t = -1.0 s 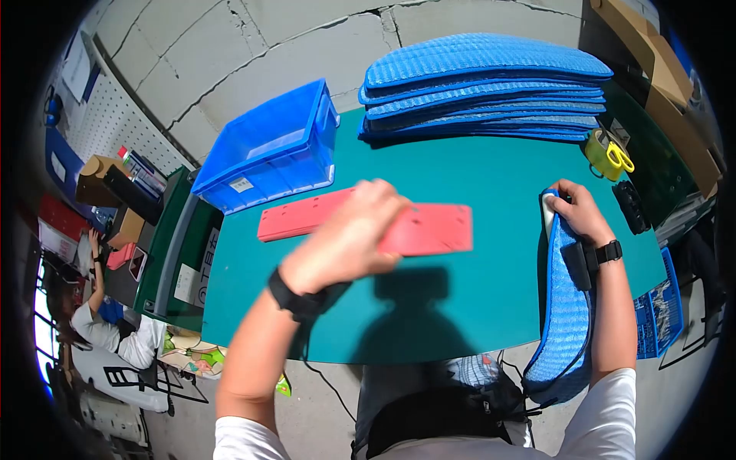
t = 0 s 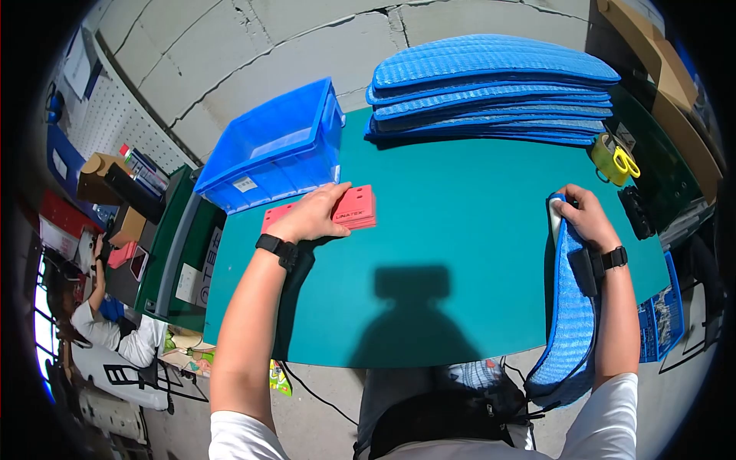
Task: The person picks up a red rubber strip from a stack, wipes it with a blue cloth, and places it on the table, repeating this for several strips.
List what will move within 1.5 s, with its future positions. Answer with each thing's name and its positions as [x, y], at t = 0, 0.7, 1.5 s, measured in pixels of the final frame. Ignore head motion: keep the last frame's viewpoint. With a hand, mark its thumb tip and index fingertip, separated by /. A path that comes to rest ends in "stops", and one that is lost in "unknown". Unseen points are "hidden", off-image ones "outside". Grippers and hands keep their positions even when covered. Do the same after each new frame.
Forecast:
stack of red rubber strips: [324, 216] [329, 211] [465, 215]
left hand: [347, 234]/[348, 183] [345, 228]/[347, 188] [489, 236]/[485, 174]

